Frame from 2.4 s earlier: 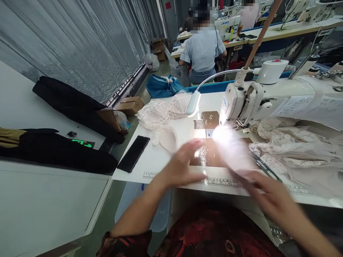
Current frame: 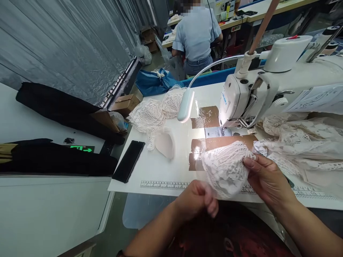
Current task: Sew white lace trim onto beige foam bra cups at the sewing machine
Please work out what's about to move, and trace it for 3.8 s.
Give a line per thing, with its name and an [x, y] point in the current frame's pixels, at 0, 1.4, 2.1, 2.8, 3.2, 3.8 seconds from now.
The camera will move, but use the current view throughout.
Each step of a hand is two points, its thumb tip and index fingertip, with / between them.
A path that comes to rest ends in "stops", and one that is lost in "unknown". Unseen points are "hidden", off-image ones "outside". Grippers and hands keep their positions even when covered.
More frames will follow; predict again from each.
beige foam bra cup with white lace: [226, 168] [217, 190] [199, 152] [215, 152] [210, 141] [208, 133]
left hand: [217, 203]/[205, 209] [219, 176]/[219, 181] [195, 142]/[190, 149] [225, 149]/[224, 153] [220, 140]/[223, 138] [218, 137]/[221, 133]
right hand: [242, 159]/[237, 167] [220, 174]/[225, 183] [237, 153]/[234, 154] [233, 151]/[226, 152] [233, 145]/[222, 139] [236, 143]/[222, 138]

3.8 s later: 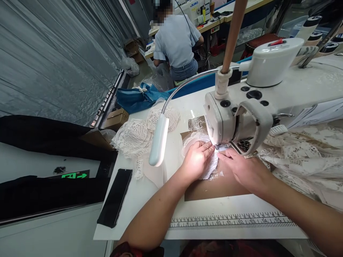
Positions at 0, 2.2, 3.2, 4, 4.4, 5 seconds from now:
beige foam bra cup with white lace: [200, 155] [150, 168] stops
beige foam bra cup with white lace: hidden [272, 208] [234, 246] [223, 244] [236, 227] [223, 254]
left hand: [213, 154]/[216, 148] [199, 228]/[193, 179] [203, 253]/[209, 239] outside/[221, 211] [194, 246]/[187, 244] outside/[225, 247]
right hand: [235, 161]/[218, 154] outside/[259, 244] [237, 242]/[225, 190] [227, 233]/[233, 237] [251, 214]/[255, 222] [222, 233]/[228, 244]

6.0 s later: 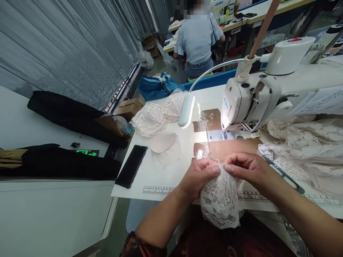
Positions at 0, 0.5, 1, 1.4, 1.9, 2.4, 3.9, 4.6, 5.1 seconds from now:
beige foam bra cup with white lace: [220, 196] [206, 148] [211, 150] [210, 142] [209, 139] [207, 137] [213, 156] [212, 152] [211, 150]
left hand: [219, 167]/[214, 174] [217, 146]/[216, 151] [227, 149]/[228, 149] [225, 143]/[227, 142] [223, 140]/[224, 136] [216, 142]/[220, 136] [213, 147]/[224, 139] [219, 149]/[216, 153] [221, 157]/[229, 155]
right hand: [224, 168]/[225, 170] [243, 147]/[234, 148] [238, 153]/[229, 151] [239, 146]/[226, 141] [243, 149]/[227, 143] [240, 147]/[226, 144] [236, 147]/[227, 144] [238, 153]/[229, 152] [243, 158]/[232, 161]

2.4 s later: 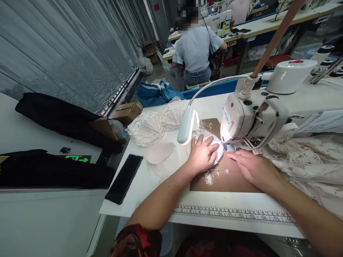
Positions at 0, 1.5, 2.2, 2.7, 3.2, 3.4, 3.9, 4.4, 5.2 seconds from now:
beige foam bra cup with white lace: [207, 148] [213, 169] [212, 165] [211, 162] [210, 163] [209, 163] [210, 163] [208, 157] [205, 148]
left hand: [216, 154]/[220, 147] [213, 160]/[224, 151] [219, 162]/[216, 166] [222, 171]/[230, 169] [221, 172]/[229, 169] [223, 172]/[229, 169] [218, 171]/[226, 162] [215, 163]/[224, 153] [214, 154]/[223, 150]
right hand: [241, 161]/[227, 156] [237, 160]/[227, 156] [239, 167]/[229, 165] [245, 173]/[233, 175] [243, 171]/[238, 177] [243, 171]/[236, 175] [243, 174]/[233, 174] [238, 164]/[230, 164] [238, 160]/[225, 152]

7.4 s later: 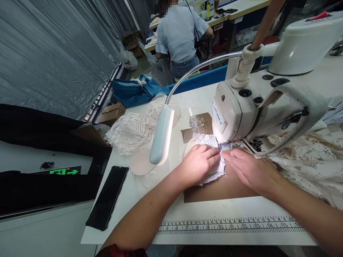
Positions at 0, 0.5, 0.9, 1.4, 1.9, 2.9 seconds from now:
beige foam bra cup with white lace: [205, 161] [203, 154] [202, 153] stops

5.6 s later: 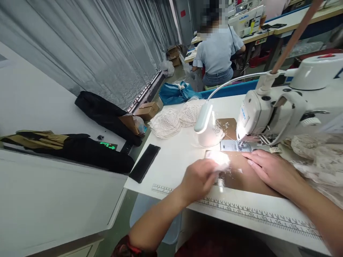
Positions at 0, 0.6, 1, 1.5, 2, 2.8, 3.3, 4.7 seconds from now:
beige foam bra cup with white lace: [217, 163] [241, 186] [242, 205] [244, 176] [237, 176] [228, 163] [225, 161] [223, 157]
left hand: [216, 175]/[221, 171] [225, 168]/[226, 172] [235, 175]/[231, 172] [242, 161]/[239, 161] [235, 168]/[241, 152] [228, 162]/[238, 151] [237, 167]/[238, 157] [234, 158]/[241, 153]

